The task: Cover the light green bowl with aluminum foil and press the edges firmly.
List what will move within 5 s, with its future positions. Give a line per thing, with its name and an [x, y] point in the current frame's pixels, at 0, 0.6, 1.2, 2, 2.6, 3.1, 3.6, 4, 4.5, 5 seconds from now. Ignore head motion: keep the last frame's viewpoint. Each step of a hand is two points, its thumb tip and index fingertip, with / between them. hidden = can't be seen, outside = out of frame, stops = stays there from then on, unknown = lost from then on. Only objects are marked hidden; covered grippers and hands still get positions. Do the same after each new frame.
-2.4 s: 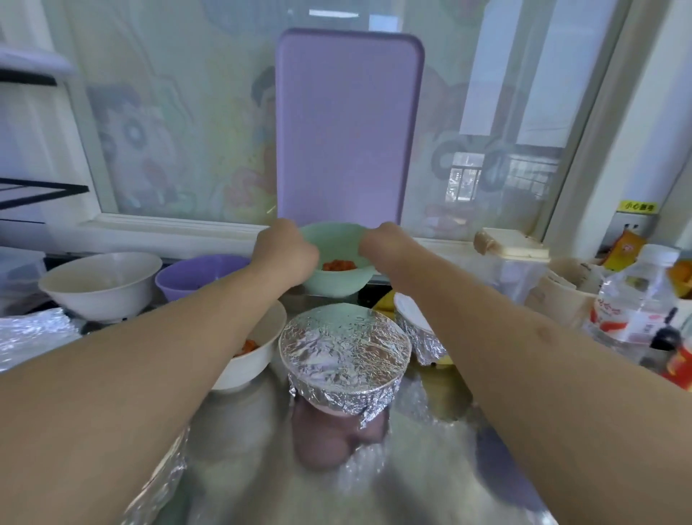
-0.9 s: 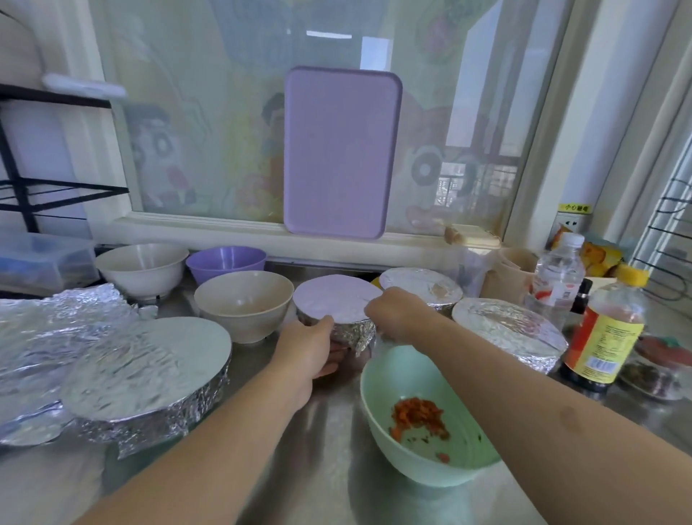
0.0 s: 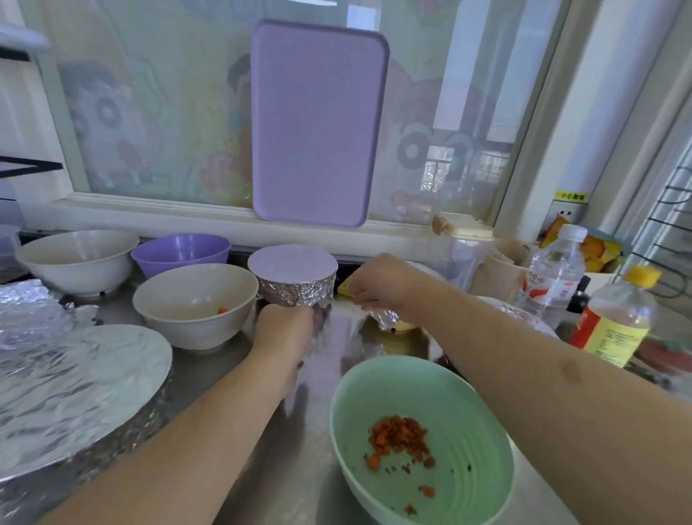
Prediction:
light green bowl: [419, 442] [419, 442] [419, 442] [419, 442] [396, 431] [355, 386] [345, 390] stops
aluminum foil sheet: [32, 316] [32, 316] [32, 316] [32, 316] [32, 316] [32, 316] [32, 316] [32, 316] outside outside
foil-covered yellow bowl: [400, 312] [401, 292] [392, 286] stops
foil-covered purple bowl: [519, 319] [519, 319] [519, 319] [504, 337] [489, 332] stops
left hand: [310, 319]/[312, 320] [383, 288]/[380, 291] [371, 298]/[370, 304] [461, 317]/[451, 323] [347, 376]/[359, 360] [281, 344]/[300, 342] [206, 322]/[230, 308] outside outside outside
right hand: [356, 294]/[354, 291] [449, 288]/[442, 294] [459, 290]/[459, 293] [542, 323]/[547, 331] [461, 402]/[446, 412] [400, 354]/[394, 365] [357, 310]/[325, 308] outside outside outside

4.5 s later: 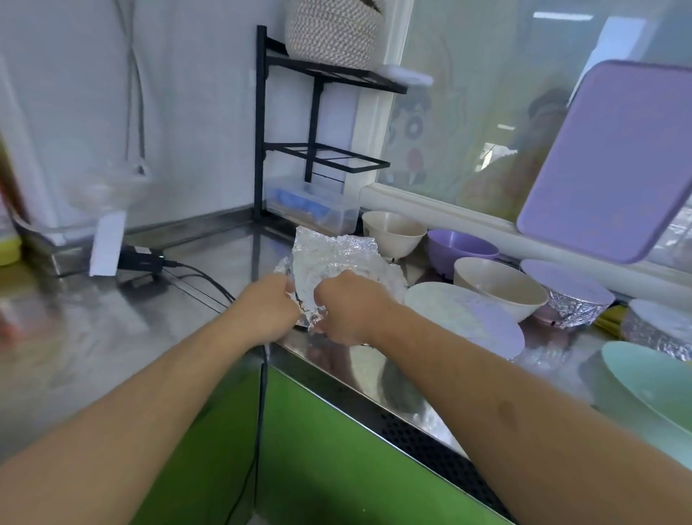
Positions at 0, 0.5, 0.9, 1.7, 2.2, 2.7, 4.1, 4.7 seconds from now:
light green bowl: [652, 395] [652, 395] [652, 395] [652, 395] [652, 395] [652, 395] [652, 395] [684, 420]
aluminum foil sheet: [337, 271] [345, 264] [342, 260] [528, 235] [676, 366] [655, 398] [651, 427] [648, 418]
left hand: [281, 308]/[298, 292] [294, 285]/[291, 301] [297, 285]/[306, 279] [493, 271]/[514, 253] [631, 360]/[629, 361] [612, 350]/[617, 368] outside/[662, 361] outside/[684, 332]
right hand: [315, 324]/[324, 303] [345, 304]/[338, 299] [310, 297]/[313, 284] [662, 304]/[651, 296] outside outside [687, 373]/[658, 341] outside

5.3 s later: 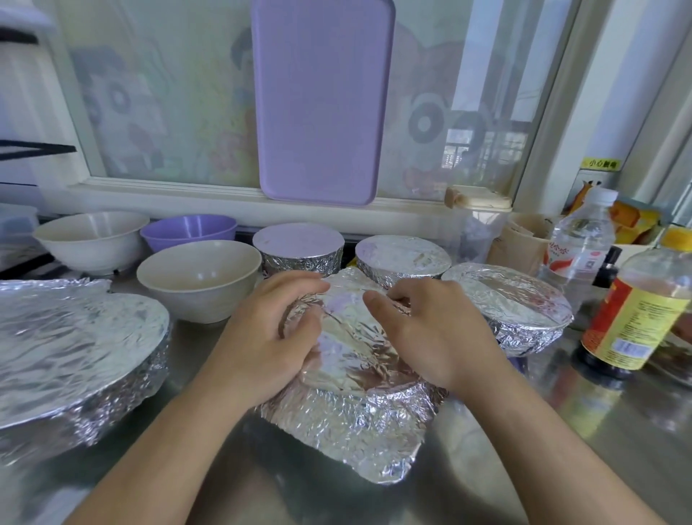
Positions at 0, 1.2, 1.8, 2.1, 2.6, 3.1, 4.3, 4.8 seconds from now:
light green bowl: [351, 352] [368, 362] [369, 366] [368, 365] [361, 373] [346, 373] [345, 379] [341, 378]
aluminum foil sheet: [351, 352] [372, 362] [374, 362] [373, 362] [368, 379] [351, 375] [379, 414] [338, 378]
left hand: [315, 306]/[332, 289] [370, 305]/[368, 304] [367, 317]/[365, 306] [363, 310]/[366, 305] [347, 318]/[346, 324] [335, 331]/[321, 304] [342, 351]/[327, 348] [325, 341]/[306, 298]
right hand: [369, 289]/[397, 321] [385, 287]/[389, 314] [389, 294]/[371, 306] [386, 300]/[366, 309] [349, 295]/[328, 299] [371, 337]/[378, 319] [329, 309]/[323, 297] [368, 303]/[391, 329]

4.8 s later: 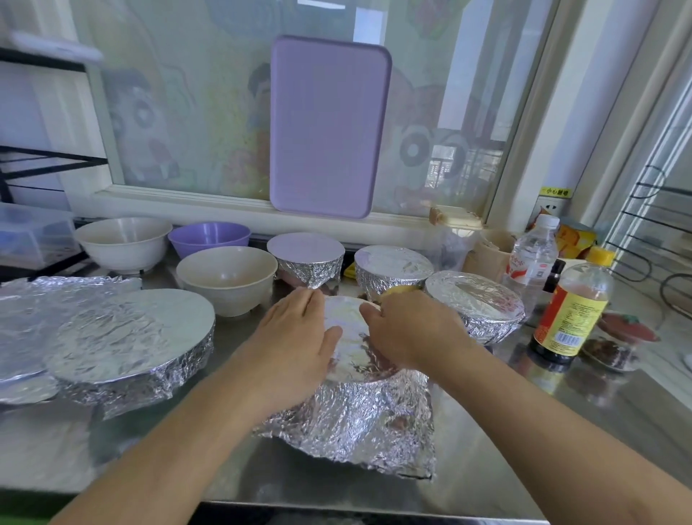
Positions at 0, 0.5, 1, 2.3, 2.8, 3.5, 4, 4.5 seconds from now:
aluminum foil sheet: [348, 355] [363, 372] [362, 366] [357, 345] stops
left hand: [341, 326]/[323, 295] [345, 338]/[330, 304] [337, 323]/[317, 325] [387, 398]/[322, 288] [387, 399]/[323, 285] [395, 354]/[345, 281] [349, 318]/[320, 289] [327, 310]/[315, 286]
right hand: [370, 299]/[387, 320] [349, 303]/[347, 308] [352, 303]/[354, 316] [377, 393]/[379, 299] [371, 408]/[382, 297] [361, 304]/[345, 299] [394, 313]/[374, 300] [396, 290]/[381, 294]

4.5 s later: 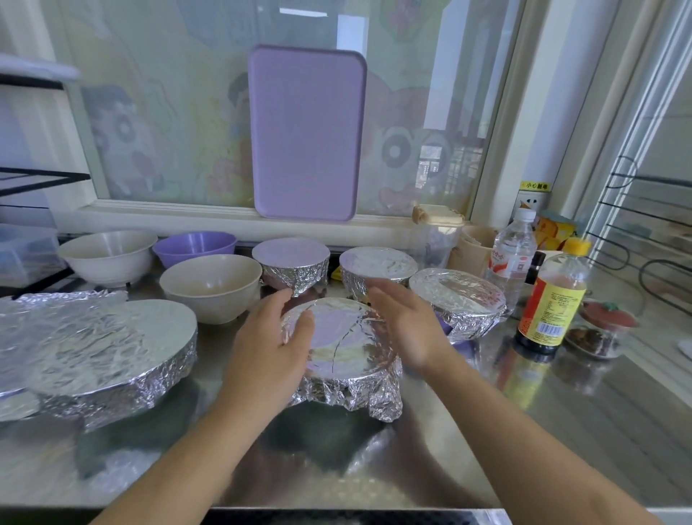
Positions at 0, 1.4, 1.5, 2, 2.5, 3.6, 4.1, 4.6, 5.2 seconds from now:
light green bowl: [338, 355] [336, 355] [335, 353] [336, 349] [333, 344] [334, 340] [334, 343] [334, 344] [336, 337]
aluminum foil sheet: [338, 341] [336, 340] [334, 338] [335, 334] [333, 331] [337, 334] [335, 327] [338, 328] [335, 323]
left hand: [307, 312]/[295, 290] [307, 325]/[289, 299] [293, 316]/[284, 300] [346, 340]/[279, 299] [295, 316]/[274, 299] [350, 348]/[350, 316] [343, 367]/[333, 362] [335, 367]/[328, 366] [311, 358]/[317, 353]
right hand: [374, 289]/[362, 294] [347, 287]/[339, 308] [355, 287]/[350, 318] [359, 288]/[336, 293] [363, 283]/[352, 300] [345, 295]/[341, 290] [347, 369]/[354, 350] [359, 368]/[360, 361] [362, 353]/[363, 350]

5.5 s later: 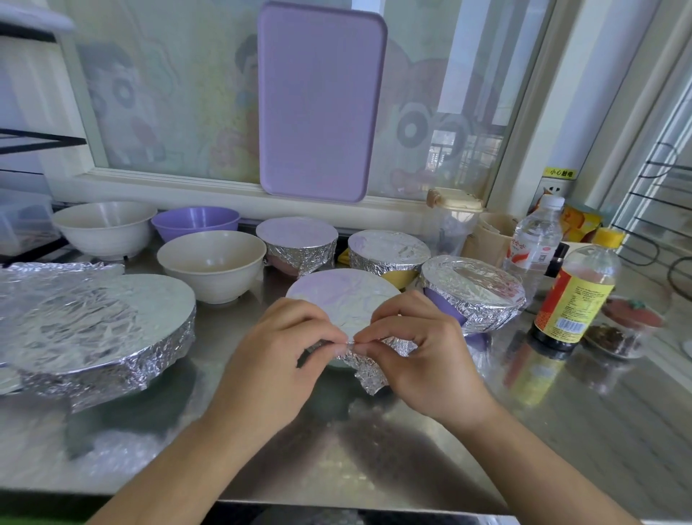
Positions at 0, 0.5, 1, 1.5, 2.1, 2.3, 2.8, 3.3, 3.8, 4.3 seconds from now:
left hand: [338, 347]/[342, 344] [326, 337]/[330, 341] [335, 343]/[340, 338] [320, 333]/[326, 335] [337, 335]/[337, 339] [332, 333]/[332, 338] [321, 332]/[325, 337] [341, 349]/[341, 347] [338, 343]/[340, 347] [329, 342]/[330, 347]
right hand: [358, 344]/[359, 340] [381, 339]/[378, 336] [357, 339]/[355, 338] [377, 335]/[375, 334] [360, 338]/[357, 334] [370, 337]/[368, 336] [381, 336]/[381, 335] [359, 343]/[357, 343] [366, 343]/[366, 340] [370, 343]/[375, 342]

